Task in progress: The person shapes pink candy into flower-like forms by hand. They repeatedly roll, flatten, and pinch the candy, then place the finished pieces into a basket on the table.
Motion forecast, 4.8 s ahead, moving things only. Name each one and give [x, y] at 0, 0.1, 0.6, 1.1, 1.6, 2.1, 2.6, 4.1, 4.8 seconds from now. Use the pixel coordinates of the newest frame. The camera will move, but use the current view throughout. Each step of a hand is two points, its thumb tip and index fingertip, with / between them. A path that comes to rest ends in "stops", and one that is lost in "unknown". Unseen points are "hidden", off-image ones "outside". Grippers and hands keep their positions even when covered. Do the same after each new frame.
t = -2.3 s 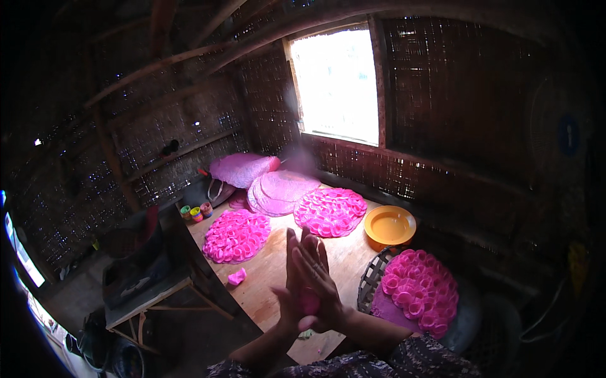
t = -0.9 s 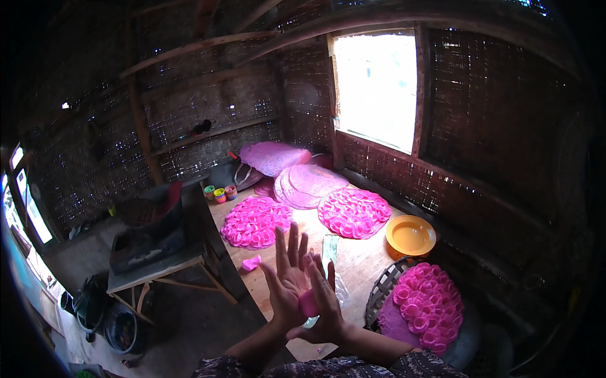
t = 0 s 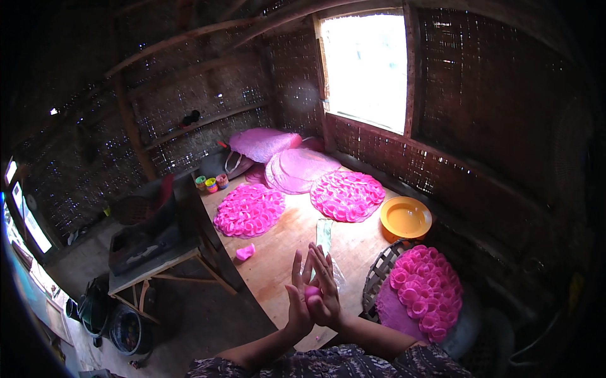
pink candy dough piece: [312, 295] [309, 297] [306, 317] [286, 304] [272, 284] [283, 282] [320, 292] [320, 282] [324, 249]
clear plastic sheet: [336, 278] [336, 278] [336, 278] [314, 282] [288, 269] [275, 292] [298, 287] stops
left hand: [283, 285]/[301, 252] [289, 298]/[301, 258] [308, 308]/[330, 307] [280, 283]/[308, 280] [273, 268]/[296, 264] [292, 267]/[310, 270] [321, 341]/[319, 318] [322, 340]/[318, 321] [320, 341]/[318, 323]
right hand: [308, 304]/[311, 252] [306, 312]/[303, 262] [282, 376]/[264, 336] [312, 269]/[317, 267] [298, 258]/[297, 258] [288, 285]/[299, 272] [317, 294]/[329, 283] [316, 290]/[327, 270] [319, 258]/[328, 238]

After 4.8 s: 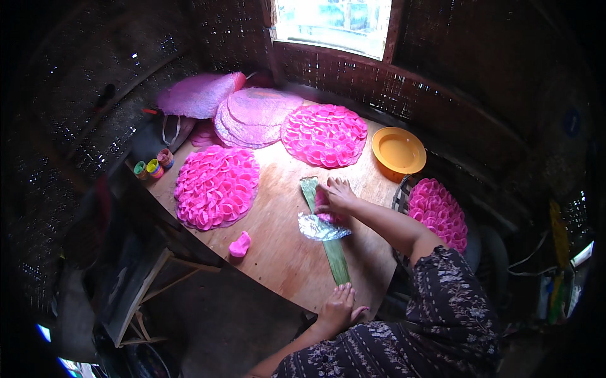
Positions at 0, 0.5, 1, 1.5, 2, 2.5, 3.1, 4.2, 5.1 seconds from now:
pink candy dough piece: [325, 205] [341, 234] [347, 234] [328, 243] [348, 232] [348, 232] [348, 232] [348, 232] [342, 241]
clear plastic sheet: [324, 227] [327, 259] [335, 261] stops
pleated pink candy flower: hidden hidden hidden hidden [306, 251] [330, 269] [337, 278] [278, 229] [274, 223]
left hand: [364, 307]/[351, 289] [312, 239]/[304, 234] [306, 228]/[339, 224] [324, 251]/[322, 243] [284, 247]/[297, 240] [295, 257]/[316, 256] [313, 261]/[327, 266] [259, 284]/[256, 278] [300, 258]/[321, 254]
right hand: [317, 215]/[319, 188] [331, 228]/[334, 210] [358, 213]/[353, 207] [335, 228]/[333, 226] [332, 239]/[330, 229] [341, 252]/[329, 251] [339, 265]/[332, 258] [274, 206]/[280, 218] [348, 243]/[350, 229]

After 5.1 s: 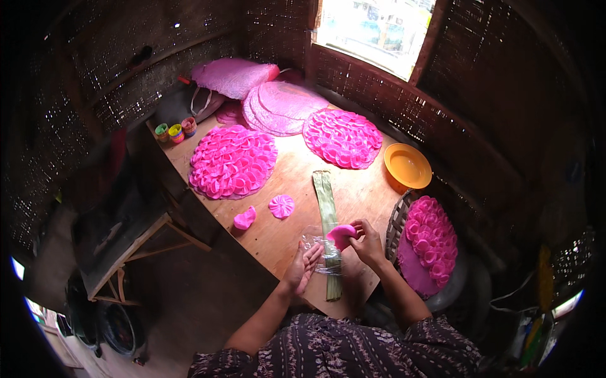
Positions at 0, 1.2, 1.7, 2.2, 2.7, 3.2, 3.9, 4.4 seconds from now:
pink candy dough piece: [341, 235] hidden [296, 257] [295, 256] [321, 271] [335, 255] [334, 222] [331, 209]
clear plastic sheet: [325, 251] [325, 251] [332, 258] [332, 233] [285, 268] [316, 262] [316, 262] [317, 242]
left hand: [300, 242]/[319, 244] [291, 284]/[319, 280] [274, 232]/[301, 223] [277, 233]/[299, 224] [309, 243]/[326, 247] [343, 300]/[338, 284] [345, 305]/[339, 290] [326, 252]/[321, 243]
right hand: [346, 239]/[350, 226] [297, 372]/[269, 331] [314, 227]/[320, 210] [353, 210]/[346, 206] [316, 269]/[319, 256] [329, 269]/[339, 242] [324, 230]/[335, 204] [320, 215]/[333, 191]

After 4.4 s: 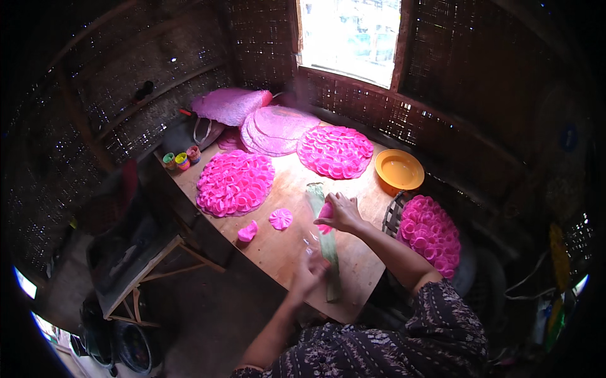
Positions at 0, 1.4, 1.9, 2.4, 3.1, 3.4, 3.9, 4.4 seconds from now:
pink candy dough piece: [326, 217] [339, 241] stops
clear plastic sheet: [316, 249] [327, 274] stops
small cupped pink candy flower: hidden [309, 245] [314, 246] [327, 249] [315, 248] [310, 242] [309, 232] [306, 227]
left hand: [324, 257]/[319, 250] [286, 241]/[299, 239] [301, 240]/[310, 238] [326, 251]/[325, 246] [306, 251]/[313, 243] [305, 246]/[314, 239] [306, 236]/[313, 231] [287, 245]/[299, 238]
right hand: [316, 224]/[327, 201] [324, 237]/[315, 239] [329, 239]/[321, 243] [331, 250]/[328, 246] [318, 243]/[314, 239] [315, 239]/[310, 234] [317, 245]/[309, 235] [317, 226]/[303, 226]

